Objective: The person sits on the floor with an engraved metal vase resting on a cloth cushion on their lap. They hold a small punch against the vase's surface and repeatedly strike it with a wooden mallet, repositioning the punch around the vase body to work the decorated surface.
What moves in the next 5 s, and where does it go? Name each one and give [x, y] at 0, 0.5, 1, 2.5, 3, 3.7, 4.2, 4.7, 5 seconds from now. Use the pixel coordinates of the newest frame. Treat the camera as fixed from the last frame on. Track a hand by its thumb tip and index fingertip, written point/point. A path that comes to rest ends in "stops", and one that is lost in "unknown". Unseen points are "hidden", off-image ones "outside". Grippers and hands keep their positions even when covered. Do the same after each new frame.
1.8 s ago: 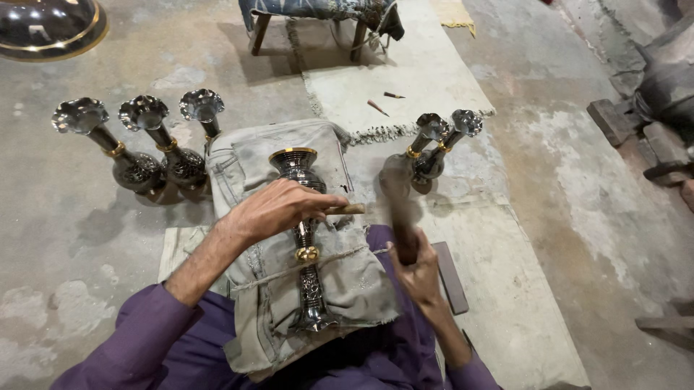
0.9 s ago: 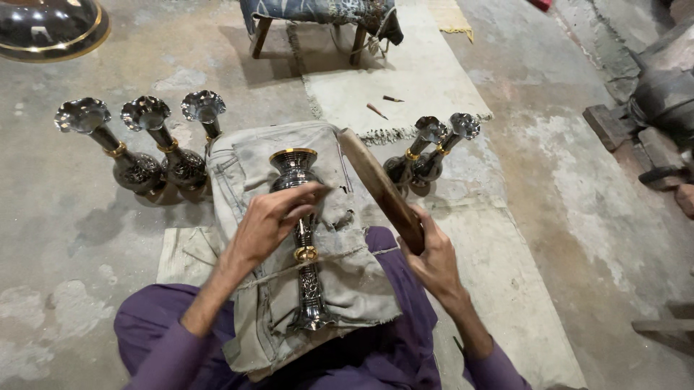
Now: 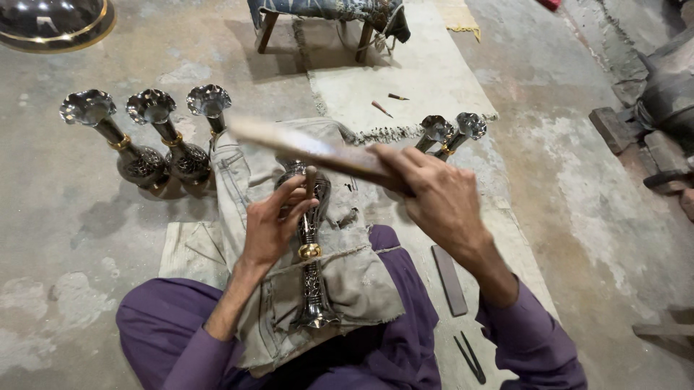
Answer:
flat wooden mallet stick: [331, 157] [368, 160] [410, 204] [295, 144] [306, 154] [300, 292] [286, 330] [447, 235] [406, 188]
small metal punch: [310, 184] [331, 189] [343, 203] [283, 192] [262, 202] [280, 247] [278, 242] [294, 170] [324, 192]
left hand: [309, 202]/[307, 175] [323, 208]/[330, 180] [330, 216]/[350, 192] [301, 205]/[282, 185] [279, 208]/[262, 194] [302, 262]/[273, 244] [294, 255]/[276, 236] [300, 194]/[294, 155] [316, 206]/[331, 183]
right hand: [401, 185]/[380, 150] [406, 205]/[408, 181] [405, 238]/[411, 219] [351, 147]/[314, 126] [374, 175]/[362, 141] [343, 320]/[341, 293] [343, 325]/[330, 301] [378, 258]/[394, 249] [380, 244]/[390, 225]

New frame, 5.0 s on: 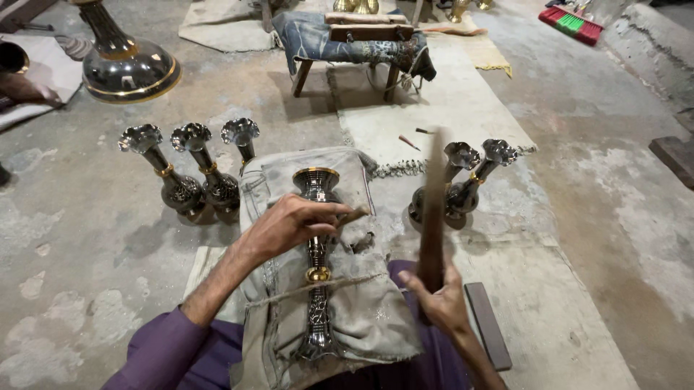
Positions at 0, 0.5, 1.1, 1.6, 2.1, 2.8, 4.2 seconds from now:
flat wooden mallet stick: [434, 219] [430, 213] [408, 208] [399, 204] [369, 180] [350, 170] [488, 268]
small metal punch: [345, 218] [354, 224] [344, 216] [338, 209] [303, 213] [313, 207] [359, 244]
left hand: [336, 233]/[352, 209] [340, 239]/[357, 213] [333, 234]/[343, 206] [329, 228]/[334, 199] [319, 229]/[301, 202] [326, 227]/[313, 201] [340, 252]/[362, 235]
right hand: [405, 277]/[417, 258] [431, 260]/[444, 225] [430, 246]/[440, 208] [445, 229]/[427, 195] [418, 210]/[403, 170] [405, 195]/[384, 159] [432, 270]/[446, 260]

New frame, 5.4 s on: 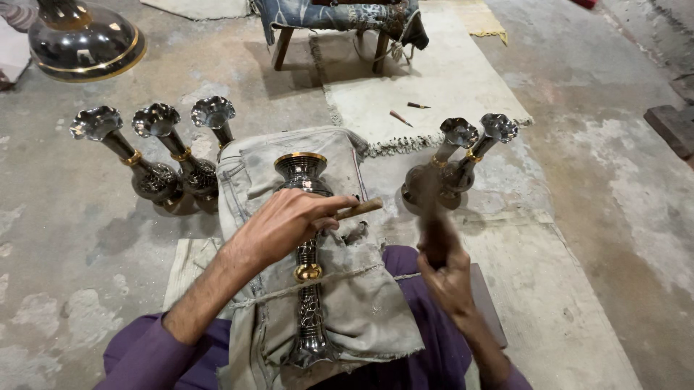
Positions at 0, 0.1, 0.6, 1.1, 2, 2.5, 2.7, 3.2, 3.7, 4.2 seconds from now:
flat wooden mallet stick: [434, 219] [414, 206] [406, 178] [403, 185] [381, 189] [364, 168] [379, 193] [393, 181] [406, 187] [430, 214]
small metal punch: [356, 210] [352, 207] [343, 199] [324, 192] [306, 214] [311, 209] [306, 213] [332, 194] [345, 196] [354, 207]
left hand: [332, 220]/[352, 201] [331, 223]/[348, 198] [331, 220]/[341, 191] [316, 215]/[321, 186] [310, 223]/[294, 199] [315, 225]/[306, 197] [315, 224]/[309, 195] [322, 218]/[324, 186] [333, 219]/[339, 188] [340, 225]/[355, 196]
right hand: [421, 253]/[437, 221] [431, 248]/[439, 212] [428, 220]/[438, 180] [446, 215]/[428, 171] [408, 191]/[380, 164] [422, 185]/[417, 143] [423, 200]/[399, 166] [424, 207]/[424, 171] [428, 225]/[433, 194] [421, 251]/[427, 226]

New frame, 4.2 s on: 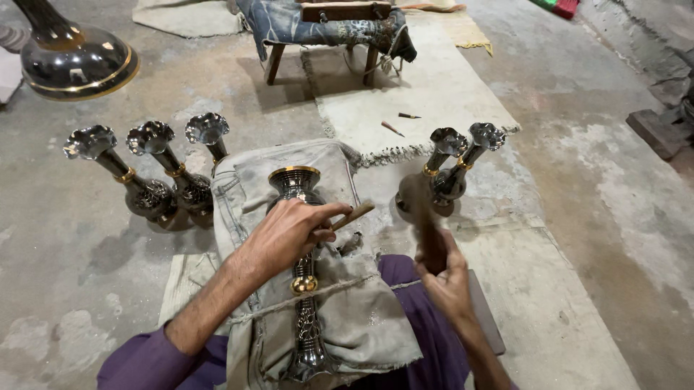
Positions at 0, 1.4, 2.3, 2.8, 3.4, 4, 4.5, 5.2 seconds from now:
flat wooden mallet stick: [425, 222] [410, 227] [424, 183] [385, 173] [403, 211] [390, 190] [402, 189] [390, 203]
small metal punch: [349, 218] [360, 225] [327, 203] [307, 210] [312, 213] [317, 217] [332, 208] [349, 210]
left hand: [336, 236]/[349, 207] [335, 233]/[362, 212] [317, 227]/[321, 198] [308, 228]/[304, 199] [310, 236]/[302, 221] [318, 234]/[316, 210] [324, 229]/[325, 197] [327, 233]/[342, 201]
right hand: [418, 260]/[422, 234] [421, 266]/[420, 237] [430, 217]/[412, 173] [422, 213]/[414, 170] [426, 205]/[411, 188] [423, 200]/[422, 173] [424, 216]/[426, 193] [423, 242]/[413, 217]

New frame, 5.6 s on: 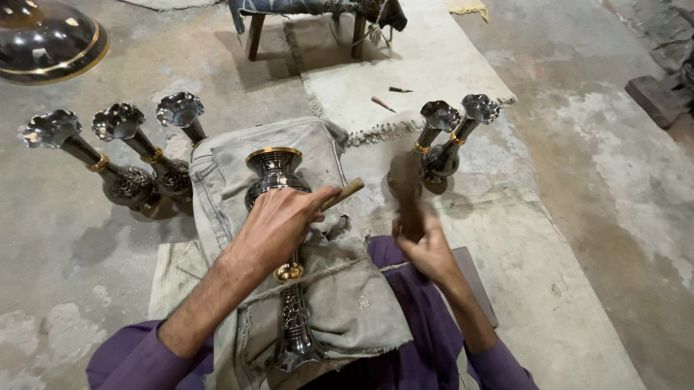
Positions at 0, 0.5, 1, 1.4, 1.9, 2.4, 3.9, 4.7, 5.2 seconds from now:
flat wooden mallet stick: [408, 193] [401, 218] [389, 209] [419, 212] [413, 211] [418, 205] [405, 179] [346, 174] [348, 183]
small metal punch: [340, 195] [343, 202] [342, 206] [328, 195] [272, 160] [345, 194] [340, 191] [301, 196] [293, 205]
left hand: [315, 215]/[334, 189] [318, 218]/[338, 192] [318, 222]/[339, 197] [308, 209]/[331, 188] [278, 187]/[270, 147] [328, 211]/[345, 189] [309, 199]/[336, 180] [302, 212]/[296, 188] [301, 213]/[290, 194]
right hand: [395, 233]/[400, 205] [393, 249]/[406, 209] [398, 252]/[393, 235] [406, 254]/[411, 240] [403, 267]/[409, 257] [402, 248]/[416, 233] [400, 222]/[410, 207] [407, 194]/[399, 161] [408, 203]/[395, 166]

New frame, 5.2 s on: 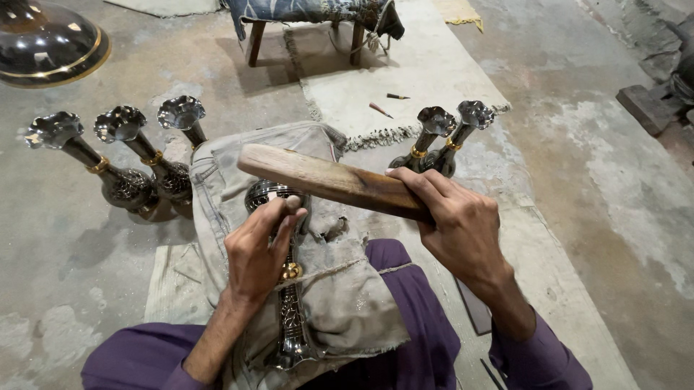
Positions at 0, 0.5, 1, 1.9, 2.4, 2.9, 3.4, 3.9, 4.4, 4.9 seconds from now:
flat wooden mallet stick: [347, 185] [327, 206] [340, 196] [389, 175] [416, 168] [420, 164] [414, 163] [423, 169] [339, 278] [349, 338]
small metal punch: [292, 207] [298, 209] [304, 211] [319, 203] [329, 196] [335, 191] [338, 191] [339, 193] [261, 181] [250, 166]
left hand: [300, 215]/[289, 196] [293, 221]/[288, 207] [301, 219]/[298, 201] [303, 218]/[310, 195] [312, 212]/[326, 182] [306, 212]/[330, 180] [309, 211]/[333, 181] [309, 209]/[331, 186] [270, 197]/[259, 163] [259, 192]/[248, 154]
right hand: [406, 206]/[393, 169] [404, 198]/[386, 179] [415, 203]/[400, 182] [408, 212]/[412, 184] [406, 220]/[409, 196] [402, 219]/[408, 197] [396, 223]/[402, 199] [395, 224]/[405, 204] [354, 335]/[347, 290] [309, 376]/[296, 368]

